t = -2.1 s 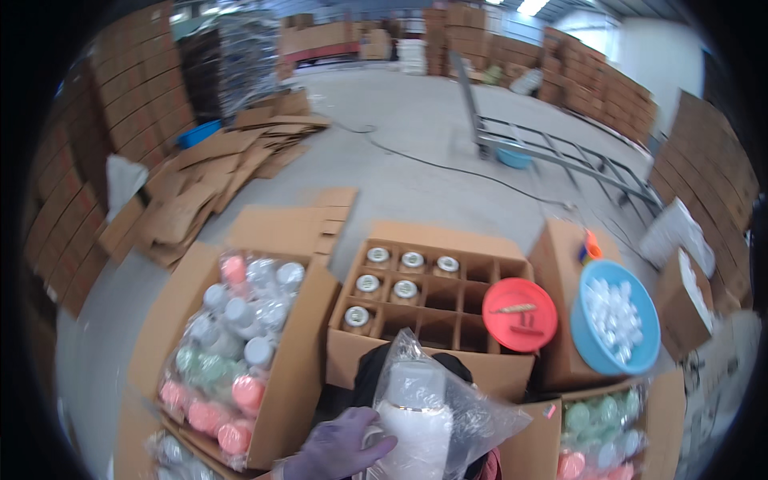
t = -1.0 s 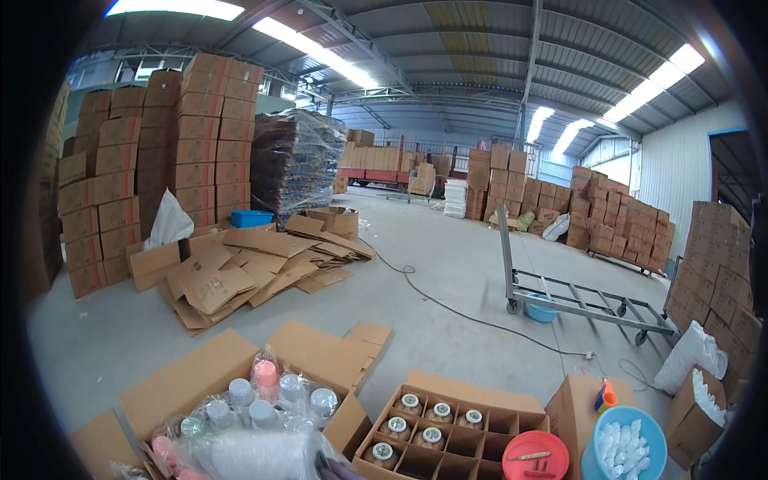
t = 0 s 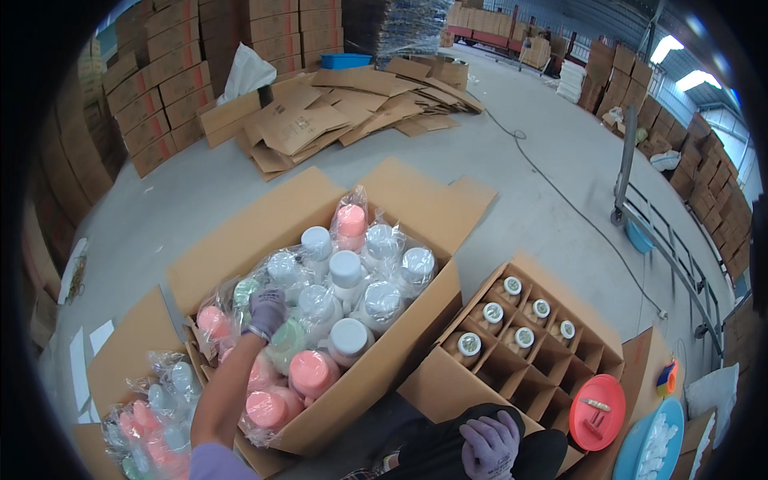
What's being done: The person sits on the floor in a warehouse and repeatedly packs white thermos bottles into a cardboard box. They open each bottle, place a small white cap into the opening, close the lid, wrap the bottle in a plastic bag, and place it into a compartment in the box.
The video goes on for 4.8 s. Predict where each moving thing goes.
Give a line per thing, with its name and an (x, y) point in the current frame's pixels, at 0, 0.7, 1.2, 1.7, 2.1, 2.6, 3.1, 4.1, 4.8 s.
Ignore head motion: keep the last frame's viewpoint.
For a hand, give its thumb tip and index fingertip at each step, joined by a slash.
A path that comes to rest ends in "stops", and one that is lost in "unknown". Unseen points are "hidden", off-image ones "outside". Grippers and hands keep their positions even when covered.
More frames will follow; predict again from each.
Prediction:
white thermos bottle: (348, 348) (343, 335) (340, 330) (499, 358) (569, 402) hidden hidden (466, 468) (466, 468)
grey cup lid: (348, 336) (439, 351) (597, 428) (600, 435) stops
round thermos base with black center: hidden hidden hidden hidden hidden hidden hidden (515, 364) (428, 316)
silver glass liner: (466, 347) (466, 347) (466, 347) (466, 347) (466, 347) (466, 347) (466, 347) hidden (493, 342)
left hand: (290, 308)/(284, 304) (433, 390)/(429, 303) (349, 335)/(338, 321) (389, 365)/(399, 350) (447, 413)/(455, 409) (502, 456)/(513, 436) (498, 444)/(508, 432) (508, 360)/(506, 349) (441, 334)/(440, 325)
right hand: (469, 441)/(465, 428) (445, 413)/(454, 378) (583, 427)/(595, 422) (675, 304)/(683, 308) (610, 416)/(606, 399) outside (536, 477)/(539, 457) (527, 388)/(547, 356) (486, 359)/(496, 330)

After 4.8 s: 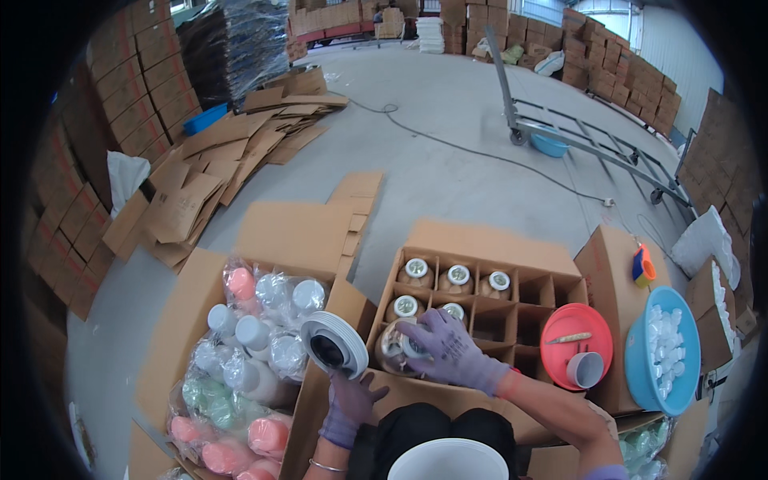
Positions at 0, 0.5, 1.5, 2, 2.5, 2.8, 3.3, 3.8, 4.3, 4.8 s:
white thermos bottle: (448, 466) (448, 466) outside outside (523, 470) outside (426, 452) (381, 436) (391, 439) (410, 451)
grey cup lid: (584, 370) (584, 370) (584, 370) (584, 370) (584, 370) (584, 370) (597, 371) (588, 338) stops
round thermos base with black center: (334, 346) (385, 361) (496, 461) (534, 476) outside outside (494, 453) (424, 428) (445, 431) (473, 461)
silver glass liner: (402, 347) (500, 414) hidden hidden hidden hidden hidden hidden hidden hidden
red pronged wrench tool: hidden hidden hidden hidden hidden hidden hidden (561, 356) (557, 370) (529, 469)
left hand: (352, 359)/(353, 346) (430, 375)/(454, 345) outside/(484, 462) (502, 476)/(509, 461) outside outside (394, 455)/(406, 446) (356, 424)/(363, 419) (367, 423)/(373, 422) (392, 417)/(397, 421)
right hand: (407, 364)/(401, 332) (532, 437)/(537, 385) (512, 437)/(486, 434) outside/(575, 479) (581, 455)/(559, 452) (598, 456)/(577, 443) (591, 386)/(595, 375) (561, 346)/(567, 342) (555, 384)/(553, 368) (529, 479)/(533, 460)

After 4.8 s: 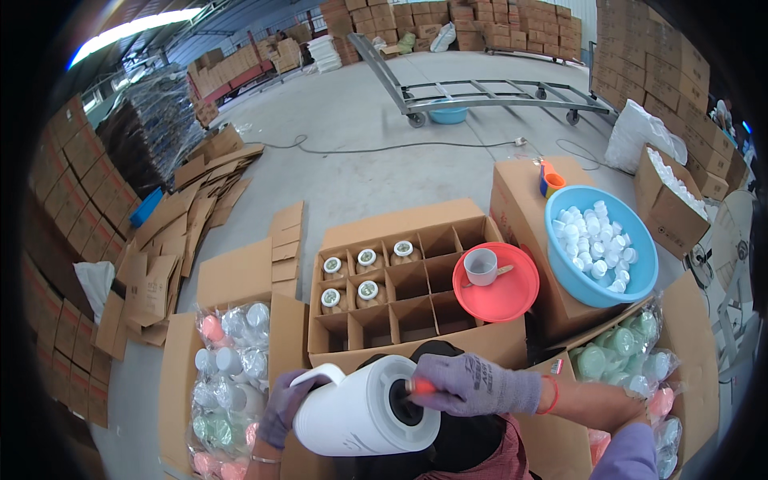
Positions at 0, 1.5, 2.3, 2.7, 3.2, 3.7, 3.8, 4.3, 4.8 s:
white thermos bottle: (358, 412) (387, 341) (340, 329) (356, 327) (385, 410) (405, 455) (394, 428) stops
grey cup lid: (480, 266) (480, 266) (479, 266) (447, 313) (448, 331) (397, 400) stops
round thermos base with black center: (404, 403) (312, 334) (268, 344) (280, 335) hidden hidden hidden hidden hidden
red pronged wrench tool: (420, 388) (505, 294) stops
small white stopper cap: hidden (481, 333) (416, 301) hidden hidden hidden hidden hidden hidden
clear plastic bag: (254, 362) (254, 362) (254, 362) (254, 362) (254, 362) (254, 362) (254, 362) (212, 314) (337, 242)
left hand: (311, 375)/(323, 381) (351, 392)/(367, 375) (330, 372)/(338, 358) (344, 373)/(349, 359) (344, 395)/(343, 378) (321, 467)/(315, 447) (262, 384)/(243, 371) (200, 313)/(216, 298) (329, 325)/(321, 298)
right hand: (417, 395)/(417, 377) (474, 342)/(480, 298) (468, 285)/(482, 261) (448, 341)/(445, 301) (426, 296)/(418, 324) (389, 384)/(388, 370) (389, 345)/(388, 345) (309, 330)/(312, 319) (394, 211)/(380, 217)

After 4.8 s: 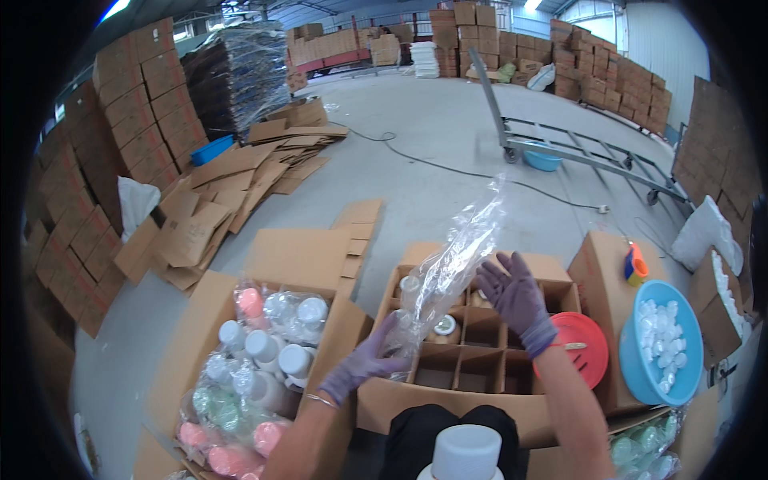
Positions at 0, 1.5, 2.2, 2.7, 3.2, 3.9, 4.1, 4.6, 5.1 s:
white thermos bottle: (462, 475) (314, 464) (296, 406) (280, 399) stops
grey cup lid: (466, 454) (242, 434) (299, 398) (279, 397) stops
clear plastic bag: (446, 270) (320, 478) (297, 404) (278, 401) stops
white thermos bottle: (298, 372) (298, 372) (298, 372) (291, 359) (447, 397) (456, 461) hidden hidden hidden
grey cup lid: (294, 359) (294, 359) (294, 359) (278, 346) outside (566, 351) (591, 360) stops
round thermos base with black center: hidden hidden hidden hidden (500, 319) (453, 448) hidden hidden hidden
left hand: (405, 356)/(399, 320) outside/(292, 474) (272, 414)/(270, 408) (297, 364)/(276, 332) (352, 479)/(319, 436) (434, 424)/(448, 419) (475, 446)/(477, 440) (502, 458)/(496, 442) (480, 460)/(474, 435)
right hand: (515, 257)/(497, 257) outside (389, 445)/(382, 433) (375, 441)/(375, 429) (542, 352)/(502, 327) (545, 371)/(547, 359) (556, 365)/(558, 357) (455, 441)/(455, 423) (477, 452)/(474, 424)

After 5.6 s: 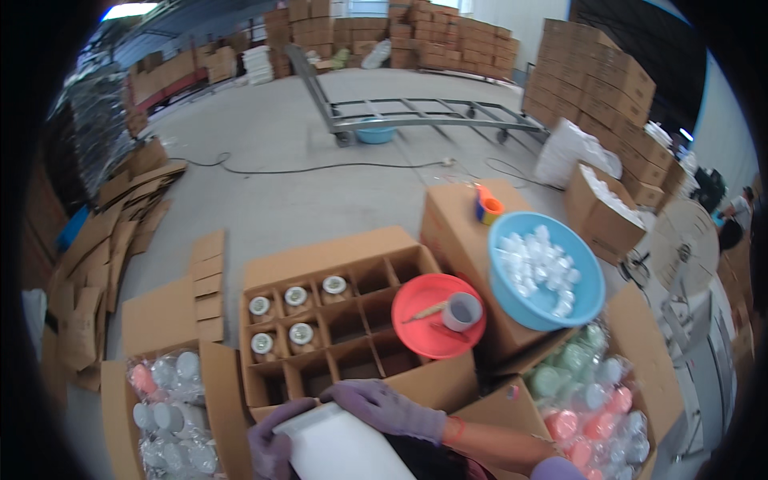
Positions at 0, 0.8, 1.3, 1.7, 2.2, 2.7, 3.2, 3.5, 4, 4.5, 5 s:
white thermos bottle: (342, 449) (381, 461) (381, 461) (381, 461) (381, 461) (383, 476) (444, 470) (441, 479) (429, 473) (419, 451) (302, 443)
round thermos base with black center: (306, 415) (237, 373) (243, 365) (244, 369) (272, 431) (369, 445) (486, 441) (510, 459) (521, 463) (510, 432) (348, 411)
silver glass liner: (301, 336) (301, 336) (289, 331) (315, 376) (364, 459) hidden hidden hidden hidden hidden hidden
left hand: (285, 443)/(296, 403) (225, 379)/(228, 373) (260, 377)/(270, 361) (293, 386)/(292, 354) (293, 449)/(249, 427) (353, 465)/(358, 441) outside/(393, 478) outside (396, 479)/(403, 468) (394, 477)/(394, 462) (255, 448)/(267, 452)
right hand: (337, 414)/(326, 406) (294, 386)/(295, 370) (296, 348)/(287, 315) (356, 428)/(327, 392) (369, 467)/(362, 452) (388, 425)/(368, 424) (494, 458)/(482, 430) (508, 447)/(495, 428) (504, 431)/(482, 412) (491, 415)/(466, 400) (445, 340)/(447, 333)

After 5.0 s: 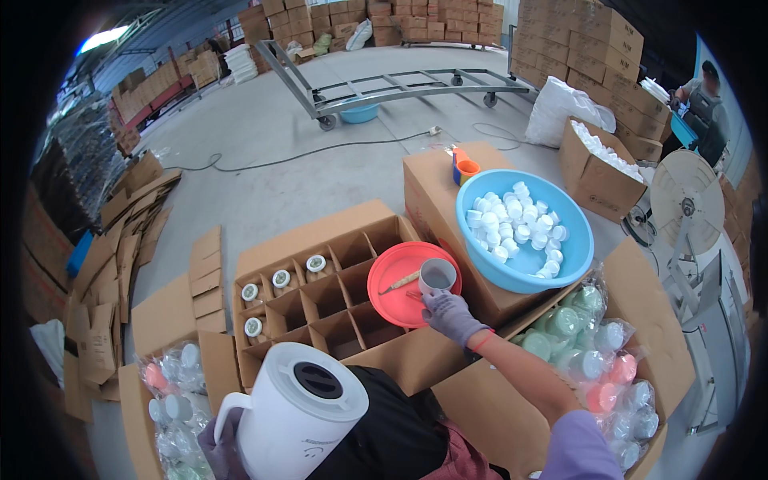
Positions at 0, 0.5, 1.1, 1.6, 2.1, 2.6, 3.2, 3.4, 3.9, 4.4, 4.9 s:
red pronged wrench tool: (420, 298) (403, 313) (369, 348) (420, 308) (420, 308) (420, 308) (420, 308) (420, 308) (420, 308) (420, 308) hidden
white thermos bottle: (294, 418) (304, 421) (331, 425) (339, 442) (294, 394) (286, 380) (281, 382) (295, 388) (308, 387) (293, 370) (309, 350)
grey cup lid: (437, 277) (437, 277) (437, 277) (437, 277) (437, 277) (437, 277) (371, 359) (377, 386) (369, 409) (355, 354) (351, 327)
round thermos base with black center: (316, 380) (326, 392) (367, 386) (321, 424) (217, 394) (203, 398) (199, 400) (204, 404) (210, 410) (192, 420) (206, 413)
small white stopper cap: hidden hidden hidden (466, 222) (475, 239) (376, 354) (361, 358) hidden hidden hidden hidden
left hand: (230, 415)/(244, 420) (239, 408)/(254, 410) (269, 441)/(273, 430) (314, 477)/(315, 450) (278, 445)/(286, 440) (285, 427)/(285, 410) (266, 426)/(269, 414) (280, 434)/(283, 421) (287, 450)/(298, 444) (280, 436)/(272, 418) (280, 430)/(289, 407)
right hand: (426, 309)/(429, 301) (398, 313)/(394, 307) (363, 367)/(368, 361) (455, 230)/(457, 229) (475, 253)/(479, 230) (381, 341)/(375, 312) (388, 379)/(376, 346) (383, 396)/(382, 345) (383, 426)/(372, 443) (347, 360)/(343, 316) (346, 351)/(326, 300)

